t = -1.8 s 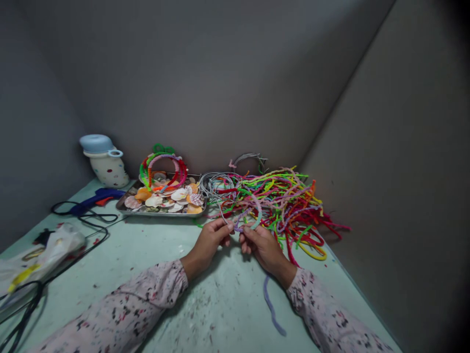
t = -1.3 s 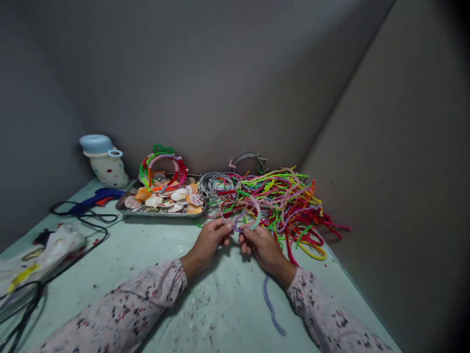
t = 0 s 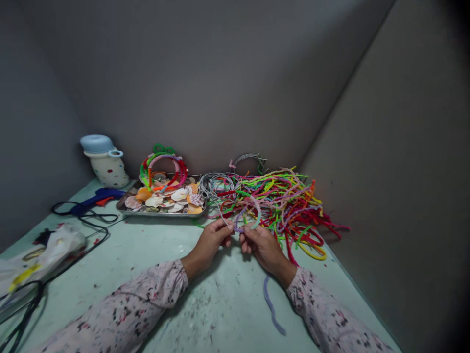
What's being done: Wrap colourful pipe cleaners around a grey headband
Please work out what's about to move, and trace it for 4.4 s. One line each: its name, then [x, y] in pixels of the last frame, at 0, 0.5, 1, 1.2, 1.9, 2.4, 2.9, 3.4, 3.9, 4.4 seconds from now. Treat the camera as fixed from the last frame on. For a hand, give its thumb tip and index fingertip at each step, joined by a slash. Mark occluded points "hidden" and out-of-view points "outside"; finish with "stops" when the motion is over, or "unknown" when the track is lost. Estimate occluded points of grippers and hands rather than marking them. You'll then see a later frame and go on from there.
right hand: [245, 227]/[242, 235] [245, 228]/[241, 236] [245, 227]/[242, 235] [245, 228]/[241, 235] [245, 227]/[242, 235] [245, 227]/[241, 236] [245, 227]/[242, 235] [246, 227]/[243, 232] [250, 223]/[249, 228] [248, 226]/[247, 230]

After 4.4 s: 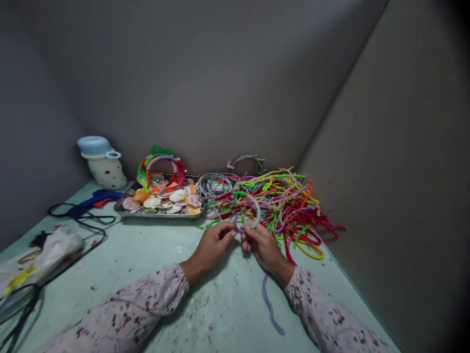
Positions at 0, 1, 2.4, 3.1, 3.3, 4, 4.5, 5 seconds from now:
lilac pipe cleaner: [238, 227] [238, 229] [236, 228] [235, 231] stops

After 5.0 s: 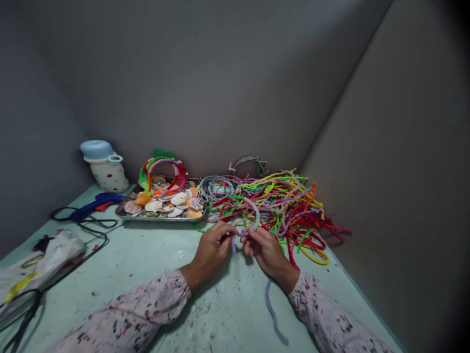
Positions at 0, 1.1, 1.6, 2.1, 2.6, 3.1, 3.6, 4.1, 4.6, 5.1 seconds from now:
partly wrapped grey headband: [258, 216] [270, 212] [264, 215] [262, 216] [260, 217] stops
lilac pipe cleaner: [234, 238] [235, 231] [230, 241] [228, 250] [228, 249] [230, 248] [232, 249] [239, 236] [234, 244] [234, 247]
left hand: [231, 236]/[239, 237] [226, 227]/[228, 221] [234, 228]/[229, 242] [238, 232]/[233, 240] [238, 234]/[234, 241] [239, 235]/[235, 240] stops

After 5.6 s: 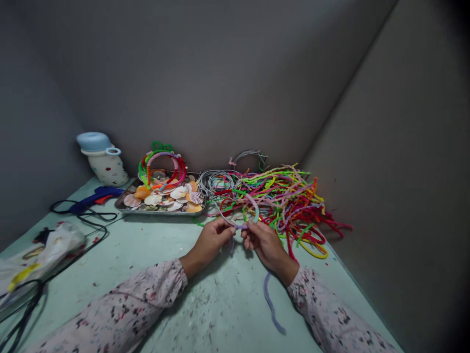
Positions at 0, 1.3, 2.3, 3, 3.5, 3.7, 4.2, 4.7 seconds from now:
partly wrapped grey headband: [257, 211] [256, 211] [257, 211] [262, 209] [269, 210] [271, 211] [270, 215] [269, 216]
lilac pipe cleaner: [233, 240] [232, 238] [232, 236] [235, 225] [239, 226] [238, 227] [235, 226] [233, 225]
left hand: [238, 229]/[237, 230] [236, 227]/[236, 230] [236, 227]/[236, 229] [234, 225]/[231, 225] [237, 226]/[236, 233] [236, 226]/[232, 234] [234, 224]/[228, 235] [231, 223]/[227, 235]
right hand: [249, 220]/[245, 230] [248, 221]/[244, 232] [248, 220]/[243, 233] [250, 221]/[247, 228] [248, 222]/[245, 225] [247, 224]/[242, 226] [244, 227]/[239, 226] [242, 228]/[237, 227]

